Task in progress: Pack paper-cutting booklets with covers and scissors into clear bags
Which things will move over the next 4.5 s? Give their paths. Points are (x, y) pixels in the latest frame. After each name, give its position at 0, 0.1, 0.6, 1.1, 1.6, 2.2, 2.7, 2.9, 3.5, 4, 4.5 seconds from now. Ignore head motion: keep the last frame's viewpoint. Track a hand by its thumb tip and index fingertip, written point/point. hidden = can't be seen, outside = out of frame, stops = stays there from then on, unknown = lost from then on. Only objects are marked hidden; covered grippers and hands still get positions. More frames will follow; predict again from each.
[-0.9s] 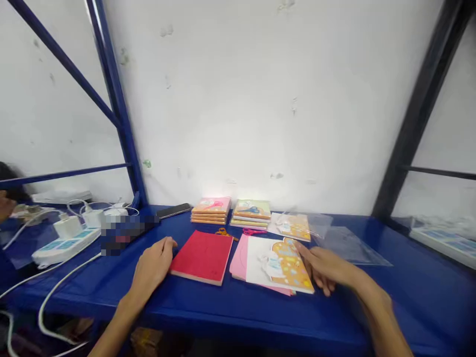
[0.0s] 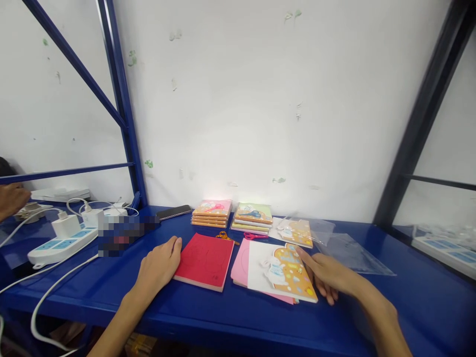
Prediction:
red paper booklet: (205, 261) (205, 261) (205, 261) (205, 261) (209, 261) (209, 261) (210, 259) (210, 259) (208, 263) (207, 256) (207, 232)
orange rabbit cover: (284, 270) (285, 270) (284, 271) (284, 271) (284, 270) (284, 271) (284, 271) (284, 271) (284, 271) (284, 271) (283, 249)
left hand: (179, 240)/(180, 251) (179, 240)/(180, 252) (180, 241)/(181, 251) (181, 240)/(181, 250) (201, 260)/(183, 259) (201, 261)/(184, 255) (200, 261)/(188, 252) (201, 261)/(190, 248) (194, 239)/(192, 242) (193, 250)/(197, 233) (189, 238)/(181, 241)
right hand: (295, 248)/(312, 282) (295, 248)/(312, 282) (295, 248)/(312, 282) (295, 249)/(311, 283) (293, 248)/(312, 285) (294, 249)/(315, 287) (293, 248)/(312, 284) (294, 249)/(312, 284) (294, 260)/(303, 278) (291, 260)/(306, 276) (292, 233)/(298, 253)

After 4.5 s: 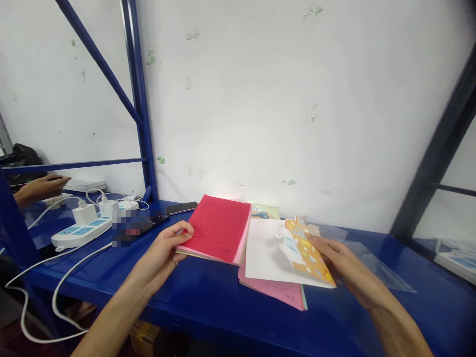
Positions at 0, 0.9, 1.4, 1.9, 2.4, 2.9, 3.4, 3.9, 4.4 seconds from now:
red paper booklet: (217, 229) (230, 228) (203, 247) (212, 249) (208, 246) (194, 232) (196, 229) (189, 222) (193, 226)
orange rabbit cover: (292, 252) (254, 254) (218, 264) (223, 263) (224, 266) (212, 233) (218, 242) (212, 231) (214, 239)
clear plastic bag: (370, 266) (370, 266) (370, 266) (370, 266) (370, 266) (331, 252) (293, 238) (284, 252) (281, 245)
left hand: (198, 233)/(191, 236) (216, 242)/(211, 238) (191, 229)/(195, 220) (199, 229)/(208, 232) (212, 252)/(211, 231) (202, 233)/(205, 229) (205, 231)/(205, 224) (197, 224)/(193, 217) (201, 231)/(197, 218)
right hand: (303, 237)/(308, 257) (256, 241)/(255, 235) (222, 261)/(225, 253) (223, 259)/(223, 250) (231, 251)/(227, 249) unknown

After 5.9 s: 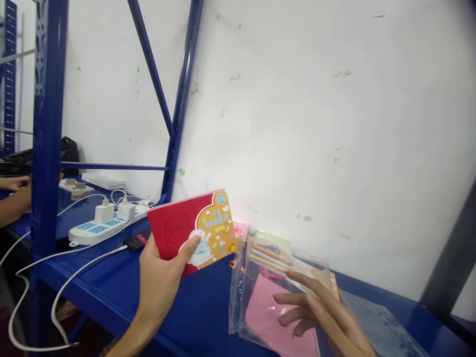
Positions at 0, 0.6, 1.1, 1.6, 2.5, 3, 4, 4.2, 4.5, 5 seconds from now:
red paper booklet: (182, 228) (195, 233) (209, 245) (208, 251) (239, 268) (253, 298) (219, 259) stops
orange rabbit cover: (212, 233) (221, 245) (232, 269) (232, 276) (272, 306) (239, 333) (210, 279) stops
clear plastic bag: (279, 293) (288, 285) (295, 280) (292, 289) (256, 300) (251, 315) (215, 267) (216, 267) (214, 267) (212, 269)
orange scissors: hidden hidden hidden hidden hidden hidden hidden hidden (252, 206) (229, 225)
left hand: (200, 235)/(183, 224) (206, 237)/(197, 226) (221, 257)/(215, 234) (220, 262)/(218, 236) (222, 275)/(187, 230) (246, 283)/(247, 263) (209, 239)/(206, 244) stops

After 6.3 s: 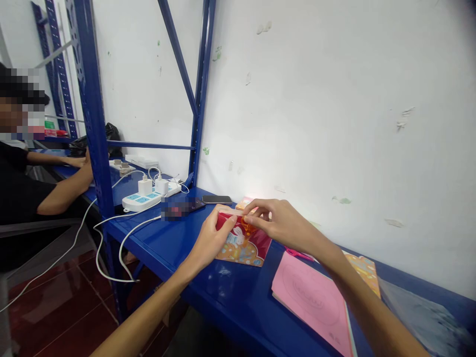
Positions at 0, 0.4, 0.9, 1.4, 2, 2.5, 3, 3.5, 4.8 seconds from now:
red paper booklet: (247, 236) (246, 233) (243, 234) (242, 235) (241, 236) (242, 238) (243, 237) (248, 232) (258, 202)
orange rabbit cover: (239, 249) (237, 248) (234, 250) (233, 251) (232, 252) (233, 253) (234, 253) (240, 248) (252, 203)
clear plastic bag: (243, 240) (242, 238) (239, 240) (238, 242) (238, 243) (238, 244) (239, 244) (244, 238) (255, 202)
orange scissors: (246, 230) (234, 247) (227, 251) (227, 253) (227, 254) (227, 255) (226, 255) (233, 249) hidden
left hand: (236, 215)/(236, 214) (235, 220)/(234, 215) (232, 214)/(230, 210) (229, 216)/(224, 213) (229, 217)/(214, 220) (228, 217)/(231, 215) (229, 216)/(230, 216) (226, 209)/(227, 199) (184, 186)/(187, 189)
right hand: (248, 217)/(244, 221) (248, 221)/(248, 206) (260, 215)/(259, 216) (262, 224)/(274, 226) (255, 223)/(263, 219) (255, 228)/(261, 228) (257, 228)/(261, 229) (261, 219)/(264, 222) (256, 201)/(258, 202)

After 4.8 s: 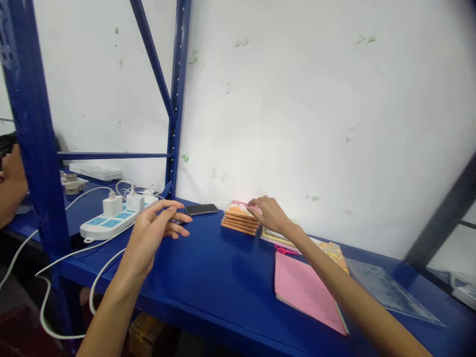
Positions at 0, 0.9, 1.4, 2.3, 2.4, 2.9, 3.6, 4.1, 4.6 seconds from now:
pink paper booklet: (306, 290) (306, 287) (309, 286) (309, 296) (307, 297) (312, 296) (304, 283) (303, 281) (302, 278)
left hand: (182, 204)/(183, 206) (309, 301)/(295, 265) (289, 272)/(292, 252) (296, 298)/(288, 272) (298, 309)/(285, 270) (314, 304)/(299, 265) (297, 279)/(285, 254) (297, 276)/(287, 258) (296, 272)/(284, 255)
right hand: (248, 209)/(249, 208) (329, 285)/(337, 300) (328, 290)/(340, 303) (331, 301)/(342, 312) (332, 303)/(341, 312) (330, 300)/(341, 308) (325, 267)/(322, 261) (332, 267)/(323, 253) (351, 253)/(334, 259)

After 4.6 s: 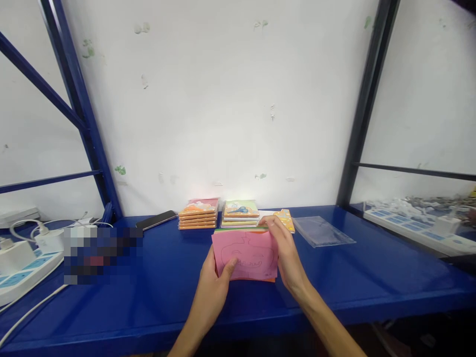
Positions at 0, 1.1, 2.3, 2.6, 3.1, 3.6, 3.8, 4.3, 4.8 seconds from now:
right hand: (268, 219)/(261, 228) (264, 223)/(266, 220) (263, 222)/(267, 222) (264, 222)/(268, 220) (264, 221)/(267, 219) (264, 221)/(267, 221) (264, 220)/(267, 219) (275, 215)/(264, 225) unknown

